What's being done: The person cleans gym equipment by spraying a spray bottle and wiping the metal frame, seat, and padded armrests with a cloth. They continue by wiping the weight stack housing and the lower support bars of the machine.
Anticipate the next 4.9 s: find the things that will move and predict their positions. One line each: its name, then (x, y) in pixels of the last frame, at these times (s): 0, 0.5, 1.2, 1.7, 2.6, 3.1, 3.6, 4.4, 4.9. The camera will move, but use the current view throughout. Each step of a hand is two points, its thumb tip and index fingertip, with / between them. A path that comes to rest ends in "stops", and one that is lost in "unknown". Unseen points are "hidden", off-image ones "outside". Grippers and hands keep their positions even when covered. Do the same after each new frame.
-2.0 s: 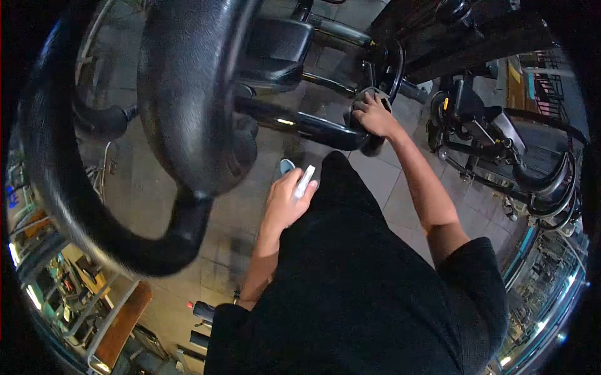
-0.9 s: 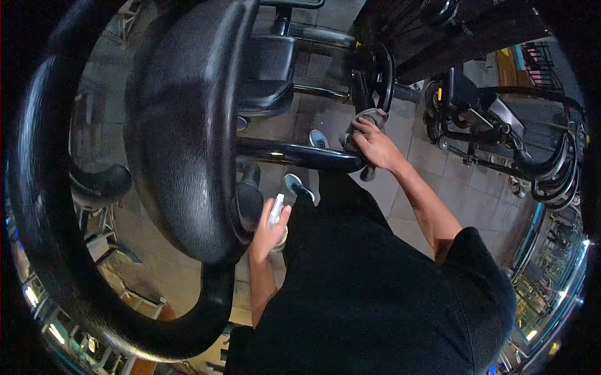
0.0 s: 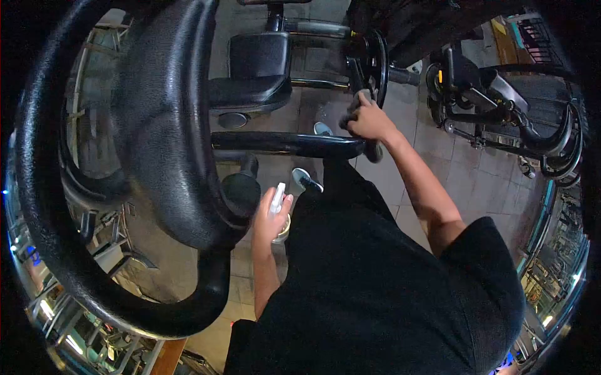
gray cleaning cloth: (362, 116) (351, 67) (358, 114) (353, 89) (348, 68) (361, 113) (344, 61) (345, 91) (363, 124)
right hand: (349, 124)/(356, 119) (345, 82)/(350, 78) (346, 106)/(355, 105) (343, 95)/(345, 94) (338, 76)/(343, 70) (349, 116)/(350, 107) (337, 70)/(342, 65) (336, 86)/(341, 85) (354, 122)/(351, 117)

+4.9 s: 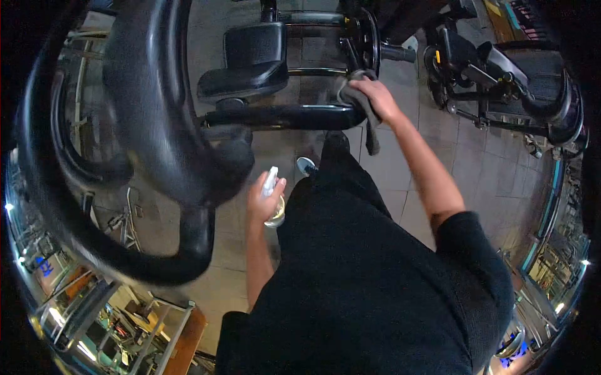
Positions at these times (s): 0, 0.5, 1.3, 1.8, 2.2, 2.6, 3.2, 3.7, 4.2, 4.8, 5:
clear spray bottle with white nozzle: (273, 201) (275, 206) (184, 235) (202, 221) (217, 210) (271, 182) (426, 96) (501, 3) outside (461, 51) (438, 95)
gray cleaning cloth: (359, 97) (350, 103) (255, 115) (250, 119) (335, 114) (331, 130) (401, 175) (441, 157) (452, 140) (508, 59) hidden
left hand: (282, 180)/(277, 182) (283, 181)/(278, 184) (185, 217)/(184, 218) (205, 205)/(205, 206) (223, 192)/(220, 193) (287, 162)/(283, 162) (461, 72)/(453, 58) unknown
right hand: (348, 95)/(345, 92) (382, 90)/(368, 83) (262, 93)/(246, 85) (253, 96)/(239, 89) (339, 93)/(326, 83) (344, 117)/(330, 110) (423, 171)/(413, 159) (453, 150)/(441, 144) (465, 137)/(454, 129) (496, 47)/(501, 41) unknown

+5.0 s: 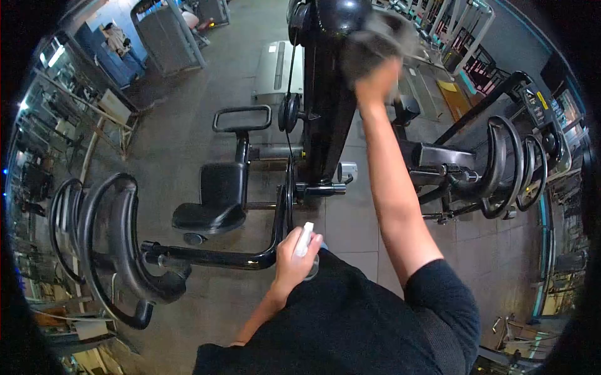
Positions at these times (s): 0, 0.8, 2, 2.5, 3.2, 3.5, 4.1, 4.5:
clear spray bottle with white nozzle: (306, 255) (284, 227) (272, 261) (269, 259) (275, 258) (276, 255) (277, 262) (282, 269)
gray cleaning cloth: (377, 49) outside (341, 89) (325, 28) (341, 80) (330, 6) (340, 78) (327, 68)
left hand: (317, 237)/(314, 236) (290, 212)/(287, 212) (282, 248)/(280, 248) (276, 245)/(275, 245) (283, 245)/(282, 245) (283, 240)/(281, 241) (285, 248)/(283, 249) (289, 255)/(289, 255)
right hand: (371, 59)/(396, 52) outside (322, 84)/(338, 62) (318, 48)/(332, 25) (327, 74)/(350, 56) (334, 0)/outside (332, 72)/(364, 54) (345, 41)/(365, 26)

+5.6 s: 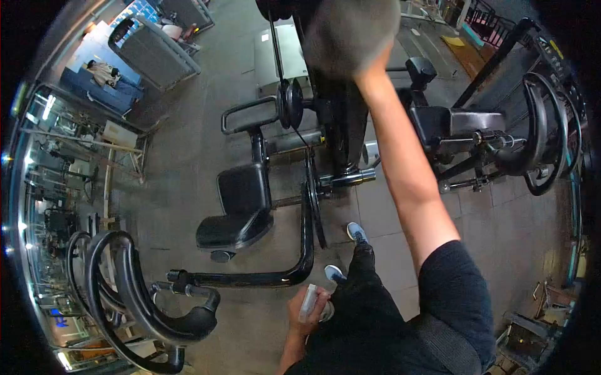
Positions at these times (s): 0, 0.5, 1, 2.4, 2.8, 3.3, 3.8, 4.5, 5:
clear spray bottle with white nozzle: (317, 307) (322, 296) (350, 265) (334, 253) (328, 258) (335, 254) (328, 256) (324, 257) (333, 257)
gray cleaning cloth: (351, 33) (344, 70) (349, 135) (348, 159) (348, 108) (351, 162) (353, 123) (349, 113) (352, 164)
left hand: (324, 293)/(322, 294) (334, 287)/(332, 286) (356, 259)/(354, 259) (338, 247)/(336, 247) (331, 251)/(329, 250) (337, 247)/(336, 247) (331, 249)/(330, 248) (326, 250)/(325, 249) (336, 250)/(335, 249)
right hand: (330, 34)/(351, 5) (334, 46)/(354, 19) (338, 117)/(357, 104) (338, 154)/(357, 151) (349, 104)/(375, 89) (342, 158)/(367, 148) (338, 114)/(358, 110) (346, 106)/(364, 92) (343, 160)/(364, 150)

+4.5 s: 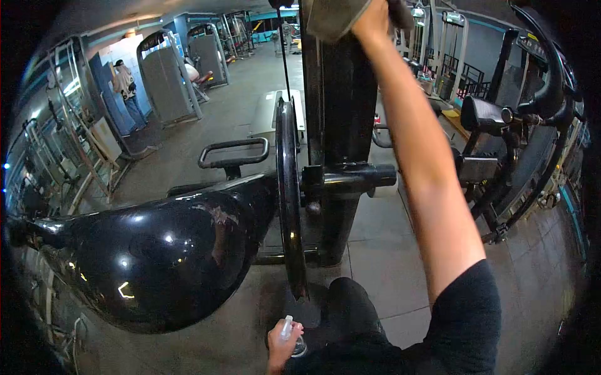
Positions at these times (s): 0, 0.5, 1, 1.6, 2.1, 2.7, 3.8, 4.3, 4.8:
clear spray bottle with white nozzle: (293, 338) (309, 339) (296, 339) (310, 341) (297, 342) (299, 350) (348, 239) (322, 322) (293, 339)
gray cleaning cloth: (346, 15) (355, 133) (358, 8) (354, 70) (350, 84) (335, 91) (442, 279) (353, 182) (379, 187)
left hand: (298, 326)/(296, 325) (317, 327)/(314, 327) (300, 326)/(299, 326) (315, 328)/(314, 328) (301, 328)/(299, 329) (301, 335)/(300, 336) (360, 204)/(347, 204) (329, 304)/(325, 305) (296, 320)/(293, 320)
right hand: outside (341, 123)/(373, 101) outside (333, 65)/(364, 46) (343, 88)/(376, 69) (335, 55)/(350, 21) (466, 265)/(454, 254) (339, 185)/(341, 164) (360, 185)/(363, 164)

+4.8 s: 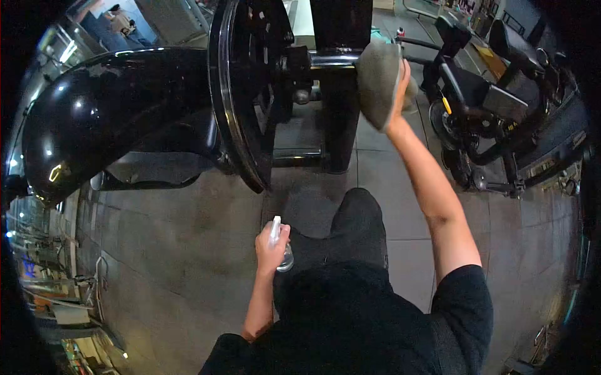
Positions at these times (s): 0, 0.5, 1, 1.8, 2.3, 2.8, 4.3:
clear spray bottle with white nozzle: (281, 247) (290, 249) (276, 251) (288, 247) (283, 253) (321, 229) (290, 234)
gray cleaning cloth: (383, 82) (388, 85) (390, 80) (341, 79) (376, 75) (381, 85) (337, 147)
left hand: (285, 226)/(283, 226) (290, 229)/(290, 229) (276, 231)/(277, 230) (291, 228)/(289, 227) (287, 233)/(286, 234) (329, 209)/(326, 208) (291, 222)/(290, 219)
right hand: (360, 78)/(364, 55) (370, 76)/(370, 56) (368, 73)/(370, 52) (307, 82)/(308, 58) (365, 67)/(389, 56) (372, 83)/(368, 68) (334, 162)/(326, 153)

